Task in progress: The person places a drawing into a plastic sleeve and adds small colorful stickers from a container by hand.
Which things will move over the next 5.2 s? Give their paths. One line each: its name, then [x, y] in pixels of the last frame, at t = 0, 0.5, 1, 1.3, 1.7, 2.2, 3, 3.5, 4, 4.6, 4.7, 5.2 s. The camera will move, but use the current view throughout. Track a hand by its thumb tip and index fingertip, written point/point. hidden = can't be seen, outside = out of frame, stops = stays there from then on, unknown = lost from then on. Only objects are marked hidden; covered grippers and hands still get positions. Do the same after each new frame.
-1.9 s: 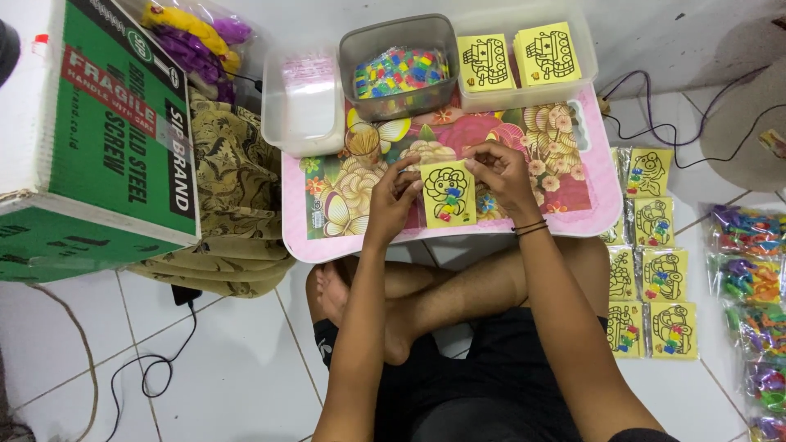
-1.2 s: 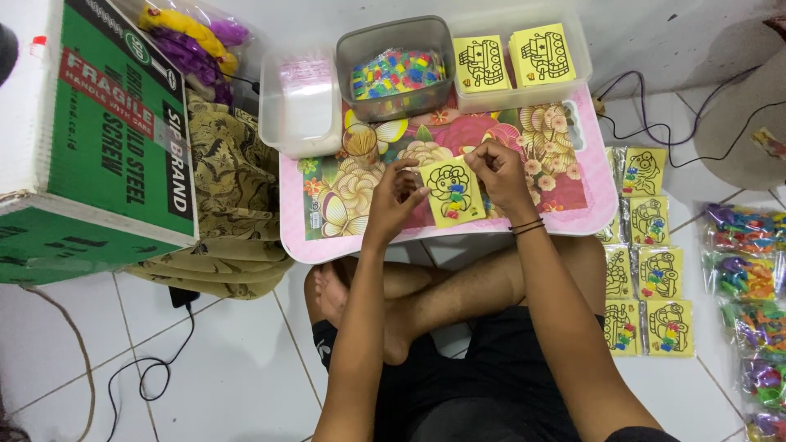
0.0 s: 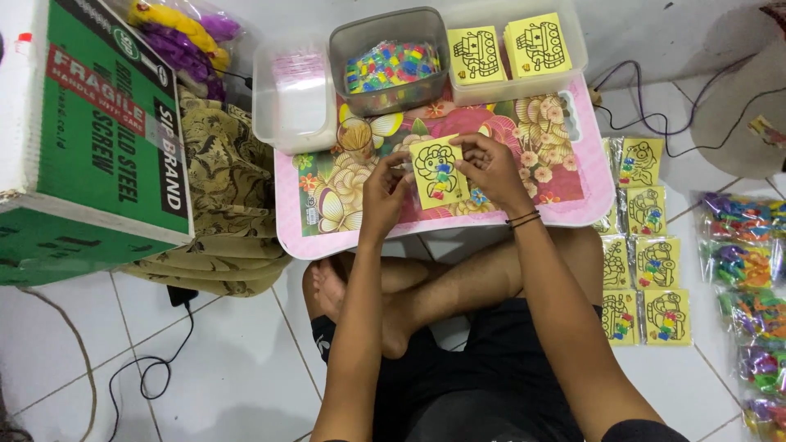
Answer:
packaged yellow cartoon character card: [438, 172] [507, 164] [694, 179] [699, 213] [660, 215] [648, 211] stops
clear plastic sleeve: hidden hidden hidden hidden hidden hidden hidden hidden hidden [298, 102] [291, 90] [425, 148]
left hand: [414, 177]/[410, 155] [413, 180]/[420, 176] [416, 183]/[422, 175] [413, 185]/[420, 177] [408, 183]/[414, 178] [404, 180]/[409, 176] [415, 179]/[421, 171] [404, 184]/[412, 174] [406, 180]/[411, 170] [408, 180]/[412, 176] [407, 180]/[413, 169] [393, 165]/[410, 158]
right hand: [455, 164]/[454, 141] [521, 158]/[531, 136] [712, 185]/[727, 169] [717, 213]/[725, 201] [670, 211]/[678, 197] [660, 210]/[658, 200] [698, 82]/[706, 46] [400, 69]/[371, 45] [315, 117]/[322, 106] [305, 99]/[306, 98] [295, 80]/[298, 86] [442, 139]/[445, 137]

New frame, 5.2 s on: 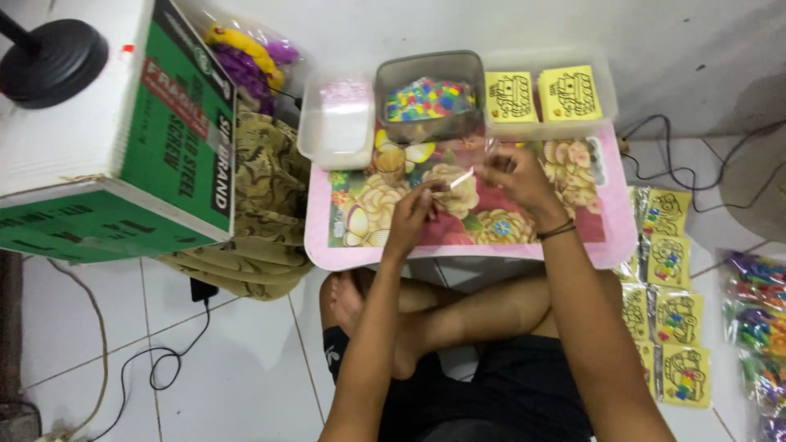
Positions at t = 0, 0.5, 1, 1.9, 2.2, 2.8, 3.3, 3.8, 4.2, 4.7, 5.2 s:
clear plastic sleeve: [459, 179] [469, 204] [468, 220] [470, 225] [472, 225] [473, 226] [498, 227] [484, 211] [477, 206] [466, 199] [471, 198]
left hand: [428, 192]/[443, 187] [445, 203]/[444, 191] [455, 212]/[450, 210] [459, 220]/[454, 218] [457, 218]/[452, 218] [460, 222]/[451, 221] [446, 207]/[466, 215] [453, 208]/[448, 204] [450, 203]/[441, 199] [436, 191]/[437, 194] [436, 192]/[441, 198]
right hand: [476, 173]/[480, 170] [472, 221]/[485, 219] [485, 208]/[483, 201] [483, 215]/[487, 207] [487, 210]/[504, 167] [482, 218]/[482, 211] [504, 213]/[511, 208] [540, 185]/[508, 179] [503, 191]/[502, 193] [507, 185]/[501, 190] [515, 181]/[500, 191]

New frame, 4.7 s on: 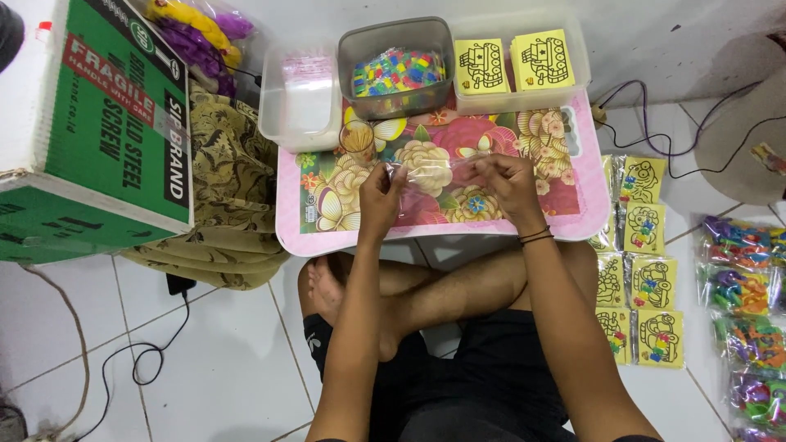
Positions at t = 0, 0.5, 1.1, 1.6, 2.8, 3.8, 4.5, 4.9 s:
clear plastic sleeve: [435, 176] [439, 175] [440, 177] [452, 176] [444, 172] [440, 169] [435, 171] [433, 168]
left hand: [403, 169]/[405, 173] [404, 170]/[410, 176] [403, 169]/[410, 171] [419, 184]/[422, 184] [413, 177]/[415, 176] [417, 177]/[417, 173] [413, 177]/[414, 175] [407, 176]/[412, 173]
right hand: [475, 160]/[471, 165] [483, 155]/[469, 166] [500, 144]/[471, 158] [513, 140]/[484, 162] [487, 145]/[470, 157] [534, 78]/[531, 78] [532, 86]/[544, 74] [583, 41]/[570, 37]

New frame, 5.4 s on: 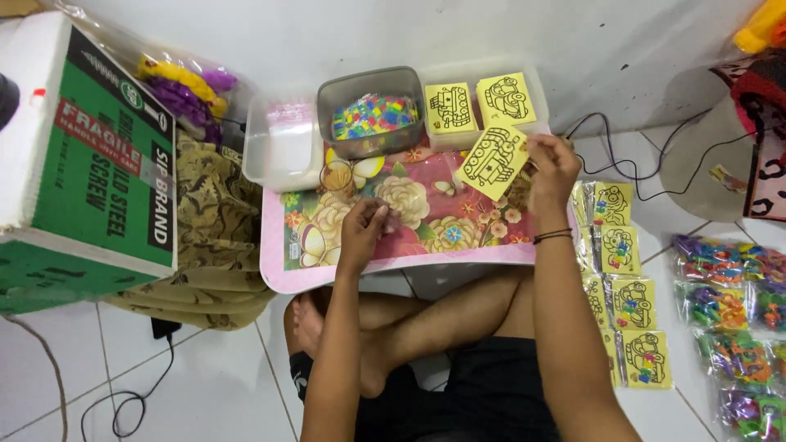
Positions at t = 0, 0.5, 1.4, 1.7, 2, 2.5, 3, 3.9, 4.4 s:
clear plastic sleeve: [411, 209] [415, 208] [413, 207] [413, 208] [415, 209] [419, 208] [427, 207] stops
yellow ship drawing card: [494, 160] [500, 156] [470, 175] [467, 173] [454, 180] [449, 191] [440, 198] [427, 203] [424, 204]
left hand: [385, 208]/[388, 205] [385, 208]/[387, 206] [384, 205]/[388, 202] [385, 206]/[388, 203] [391, 209]/[395, 205] [401, 219]/[403, 207] [401, 217]/[404, 209] [398, 217]/[399, 207] [393, 214]/[395, 205]
right hand: [532, 142]/[534, 135] [518, 166]/[525, 159] [500, 178]/[504, 163] [495, 176]/[496, 161] [483, 181]/[487, 161] [465, 193]/[480, 186] [473, 190]/[474, 185] [459, 205]/[460, 192] [462, 206]/[459, 197]

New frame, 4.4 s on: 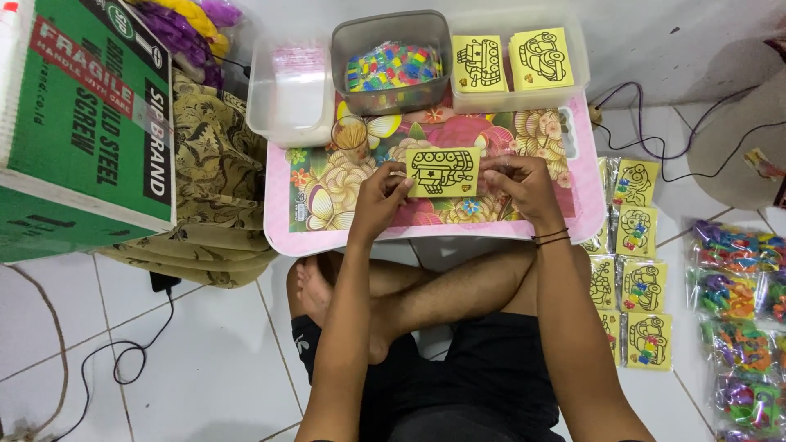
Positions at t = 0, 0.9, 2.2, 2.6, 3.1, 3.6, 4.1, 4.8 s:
clear plastic sleeve: [445, 173] [434, 163] [425, 162] [427, 165] [427, 167] [427, 168] [425, 164] [439, 174]
yellow ship drawing card: [442, 172] [426, 163] [420, 164] [422, 167] [422, 168] [422, 170] [419, 166] [425, 174]
small packet of colorful stickers: hidden hidden hidden hidden [406, 64] [411, 65] [494, 97] [487, 164]
left hand: [407, 181]/[410, 171] [404, 177]/[403, 167] [401, 179]/[397, 159] [403, 181]/[403, 166] [403, 182]/[402, 165] [401, 182]/[402, 164] [398, 179]/[395, 164] [403, 183]/[403, 168]
right hand: [484, 177]/[481, 167] [491, 164]/[491, 153] [420, 73]/[426, 61] [426, 65]/[430, 75] [418, 60]/[408, 58] [414, 73]/[406, 66] [483, 110]/[486, 96] [499, 179]/[496, 170]

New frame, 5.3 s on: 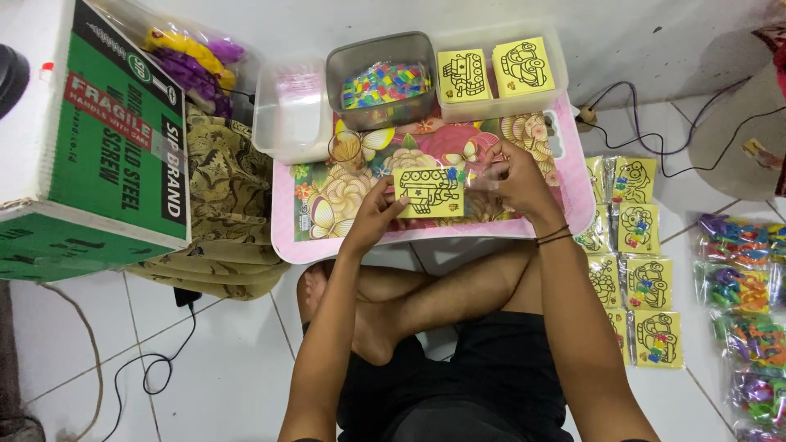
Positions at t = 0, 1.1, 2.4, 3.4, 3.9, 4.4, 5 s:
clear plastic sleeve: [438, 192] [441, 178] [443, 173] stops
yellow ship drawing card: [429, 192] [433, 177] [435, 173] [434, 174] [433, 167] stops
small packet of colorful stickers: [452, 179] [427, 176] [427, 163] [425, 163] [425, 156] [423, 176] [427, 175]
left hand: [405, 200]/[407, 182] [424, 171]/[421, 165] [415, 165]/[424, 162] [416, 171]/[424, 157] [415, 166]/[421, 150] stops
right hand: [471, 185]/[485, 164] [444, 179]/[454, 171] [438, 165]/[442, 153] [439, 160]/[444, 156] [442, 157]/[451, 158] [453, 150]/[453, 147] [438, 171]/[445, 151]

